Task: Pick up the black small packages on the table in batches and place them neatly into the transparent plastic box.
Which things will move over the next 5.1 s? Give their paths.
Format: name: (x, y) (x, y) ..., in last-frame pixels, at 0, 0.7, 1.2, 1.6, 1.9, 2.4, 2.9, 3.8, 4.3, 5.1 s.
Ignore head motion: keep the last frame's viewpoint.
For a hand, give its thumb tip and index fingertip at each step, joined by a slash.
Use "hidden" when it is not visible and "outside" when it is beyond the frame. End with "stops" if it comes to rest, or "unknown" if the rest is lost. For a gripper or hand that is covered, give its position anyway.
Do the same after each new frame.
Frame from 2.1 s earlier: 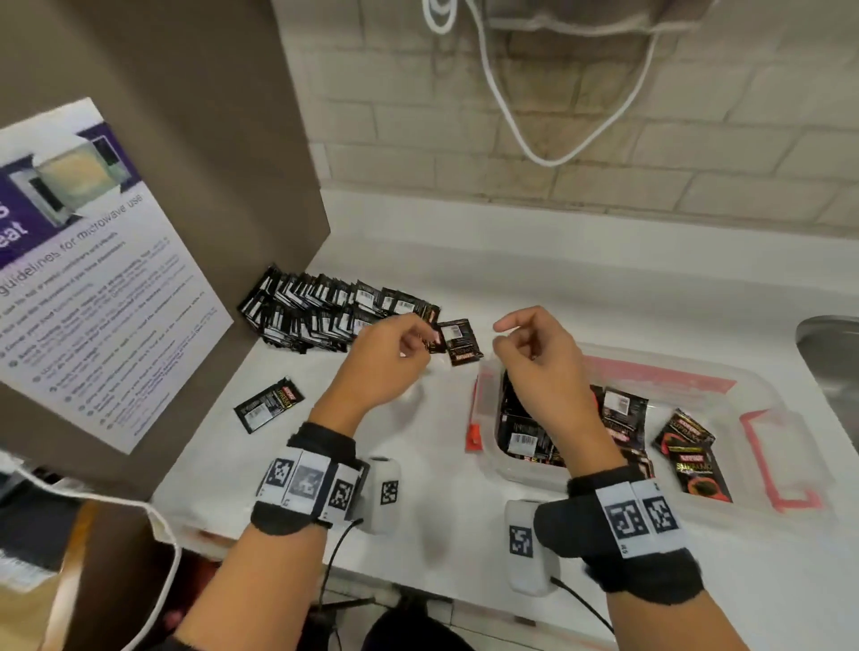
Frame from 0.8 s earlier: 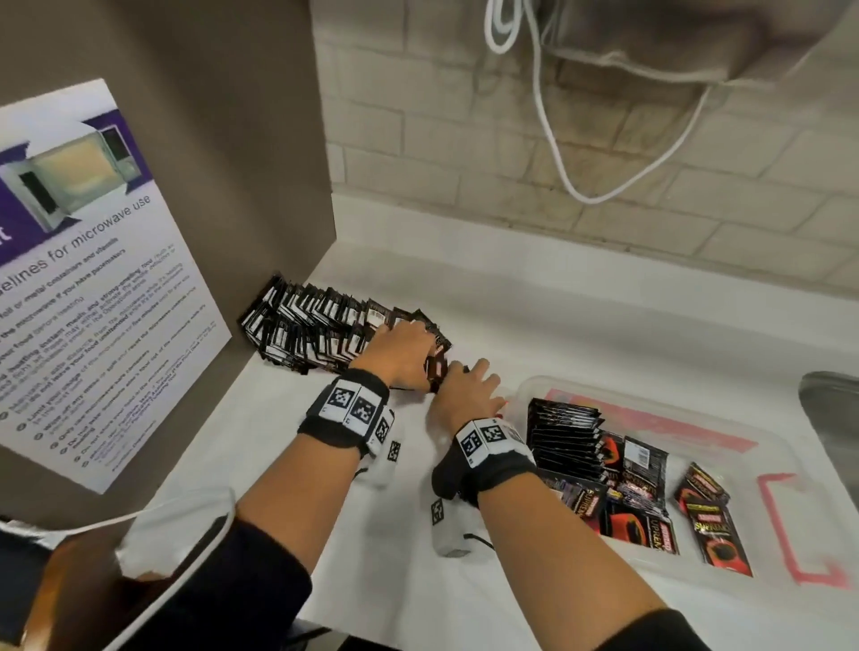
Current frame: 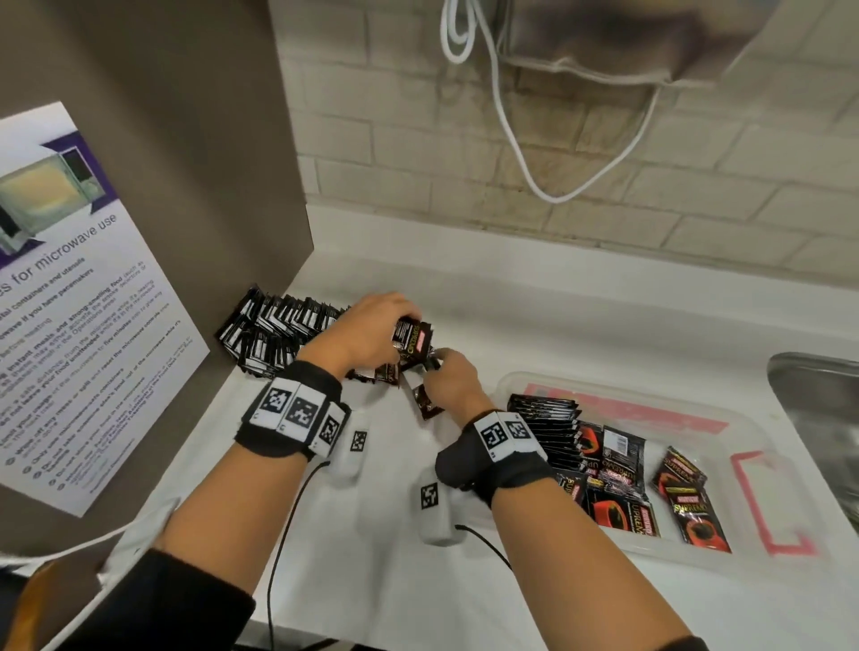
bunch of black sachets: (409, 341) (500, 360) (575, 436) (581, 484) (571, 490) (575, 495) (562, 503) stops
left hand: (396, 356)/(420, 319) (491, 389)/(515, 339) (551, 436)/(562, 421) (552, 490)/(567, 472) (541, 500)/(563, 484) (571, 506)/(572, 478) (573, 447)/(560, 395) (570, 417)/(548, 431) (565, 419)/(549, 420) (554, 397)/(545, 404)
right hand: (427, 371)/(431, 361) (523, 327)/(505, 332) (598, 431)/(573, 399) (592, 500)/(587, 473) (597, 514)/(591, 481) (598, 483)/(587, 480) (594, 409)/(574, 409) (614, 399)/(563, 406) (614, 398)/(565, 399) (591, 399)/(535, 416)

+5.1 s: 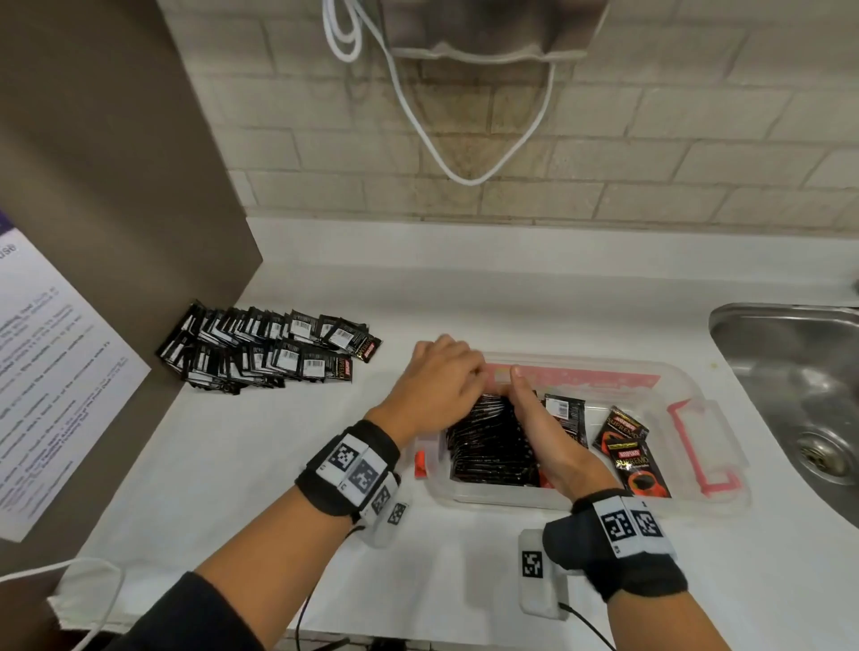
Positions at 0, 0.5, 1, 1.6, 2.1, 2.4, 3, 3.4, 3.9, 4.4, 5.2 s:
bunch of black sachets: (314, 365) (314, 365) (325, 364) (341, 345) (476, 344) (499, 361) (499, 362) (500, 379) (492, 390) (492, 389) (486, 387)
left hand: (483, 371)/(478, 379) (327, 348)/(263, 325) (330, 362)/(278, 324) (344, 339)/(341, 326) (475, 345)/(478, 314) (494, 360)/(501, 336) (493, 349)/(492, 340) (489, 368)/(490, 369) (487, 382)/(492, 377) (487, 374)/(496, 371) (472, 383)/(483, 366)
right hand: (510, 366)/(463, 391) (510, 373)/(472, 390) (511, 371)/(471, 388) (512, 370)/(467, 391) (523, 362)/(488, 368) (511, 367)/(487, 366) (503, 381)/(504, 376) (501, 399)/(501, 382) (493, 401)/(483, 391) (487, 402)/(484, 391) (513, 367)/(491, 370)

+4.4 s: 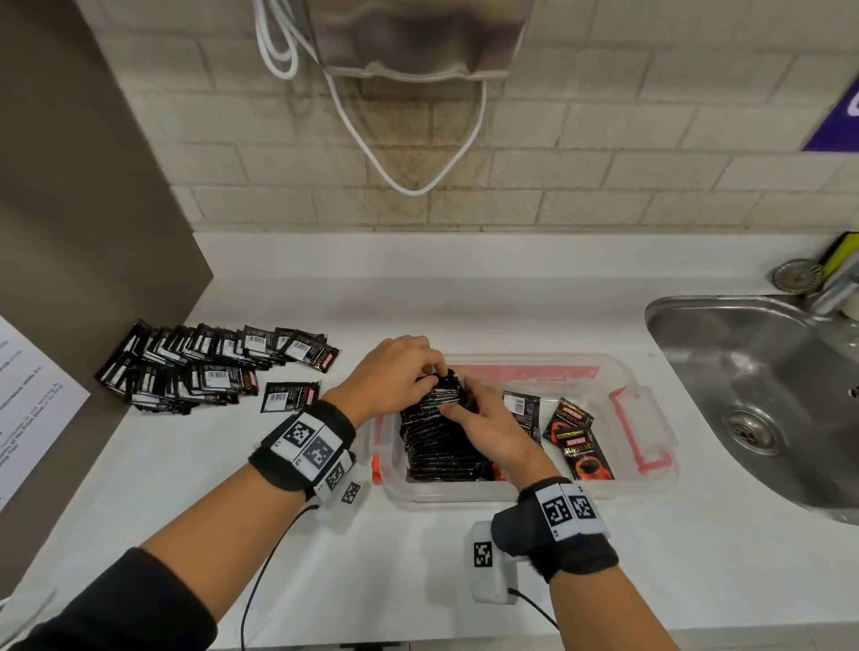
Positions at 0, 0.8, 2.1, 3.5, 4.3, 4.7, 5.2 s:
bunch of black sachets: hidden (215, 380) (227, 381) (241, 357) (280, 307) (426, 330) (539, 434)
left hand: (438, 375)/(447, 372) (424, 385)/(435, 367) (231, 372)/(170, 372) (239, 380)/(226, 353) (274, 314)/(277, 273) (418, 347)/(423, 302) (516, 436)/(527, 401)
right hand: (439, 401)/(436, 392) (460, 366)/(441, 371) (290, 418)/(305, 381) (248, 375)/(274, 363) (301, 308)/(304, 285) (451, 312)/(443, 302) (539, 400)/(536, 407)

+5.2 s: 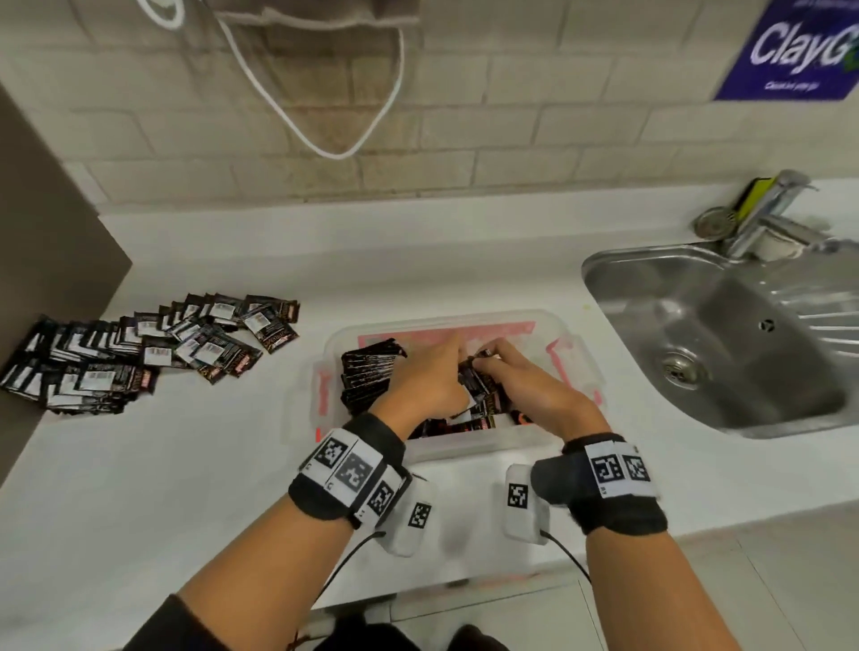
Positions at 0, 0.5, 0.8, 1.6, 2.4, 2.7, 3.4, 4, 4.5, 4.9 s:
bunch of black sachets: (475, 388) (471, 408) (475, 411) (478, 415) (475, 415) (476, 417) (475, 416) (474, 416) (467, 416) (461, 417)
black and red coffee sachet: hidden hidden hidden hidden (497, 342) (473, 363) (463, 372) stops
left hand: (457, 394)/(466, 359) (472, 424)/(453, 407) (474, 418)/(457, 417) (479, 416)/(463, 407) (473, 419)/(462, 409) (472, 417)/(462, 409) (472, 417)/(461, 412) (476, 408)/(465, 405) (391, 352)/(392, 343) (175, 318)/(175, 310)
right hand: (476, 357)/(475, 364) (477, 389)/(474, 397) (469, 390)/(479, 405) (471, 391)/(503, 359) (493, 356)/(501, 338) (483, 369)/(490, 352) (466, 372)/(478, 359) (471, 350)/(485, 344) (321, 280)/(336, 281) (185, 316)/(207, 287)

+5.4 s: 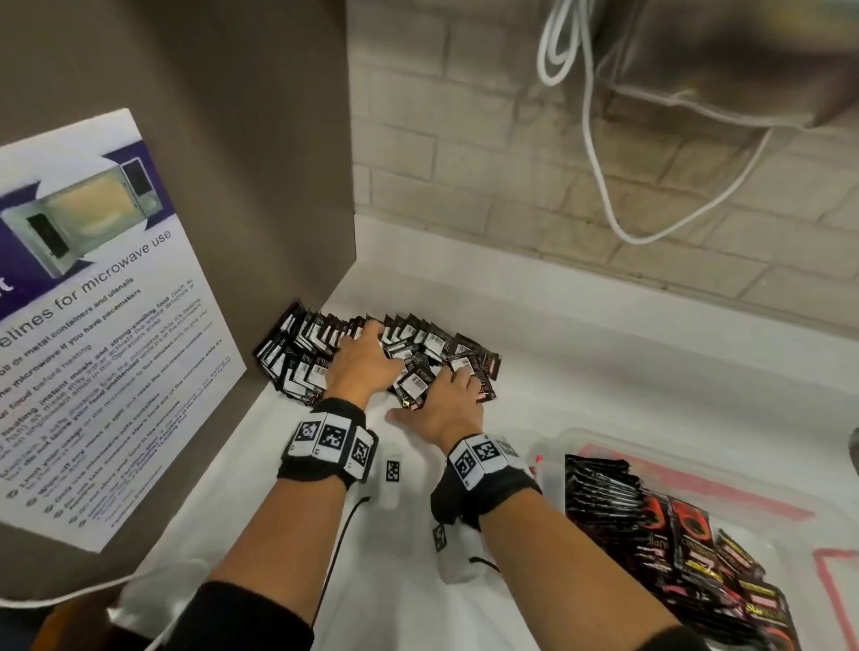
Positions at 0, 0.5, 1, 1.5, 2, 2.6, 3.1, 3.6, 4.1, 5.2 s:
bunch of black sachets: (411, 378) (409, 382) (409, 370) (460, 332) (554, 383) (746, 472) (753, 561) (730, 592) (727, 599) (707, 590)
left hand: (399, 364)/(384, 331) (424, 362)/(406, 346) (410, 361)/(403, 336) (477, 324)/(469, 294) (573, 402)/(599, 343) (742, 488)/(753, 454) (719, 565)/(733, 530) (741, 598)/(712, 583) (724, 589)/(710, 575) (725, 557)/(718, 552)
right hand: (389, 412)/(447, 370) (392, 405)/(425, 371) (378, 404)/(419, 357) (444, 367)/(473, 314) (540, 413)/(545, 339) (754, 486)/(758, 450) (745, 574)/(750, 541) (733, 564)/(730, 565) (764, 535)/(741, 567) (733, 512)/(697, 516)

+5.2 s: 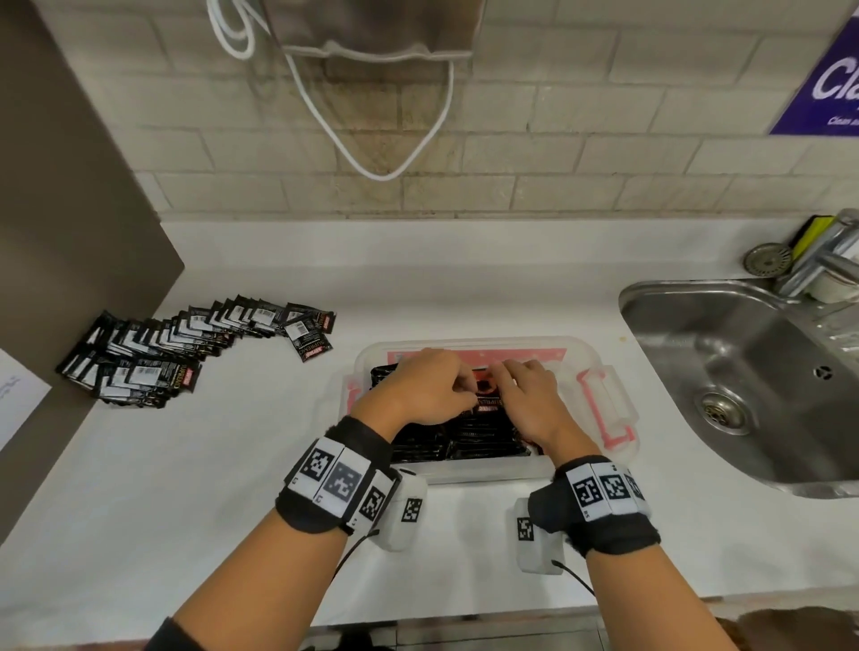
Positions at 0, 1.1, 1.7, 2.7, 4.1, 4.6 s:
bunch of black sachets: (145, 380) (148, 378) (152, 382) (165, 375) (207, 311) (345, 292)
left hand: (475, 394)/(478, 394) (136, 366)/(67, 359) (147, 374)/(81, 361) (133, 355)/(130, 364) (233, 356)/(199, 247) (358, 334)/(360, 240)
right hand: (494, 364)/(485, 380) (205, 397)/(198, 374) (174, 403)/(157, 372) (167, 394)/(175, 375) (178, 324)/(169, 330) (327, 272)/(322, 258)

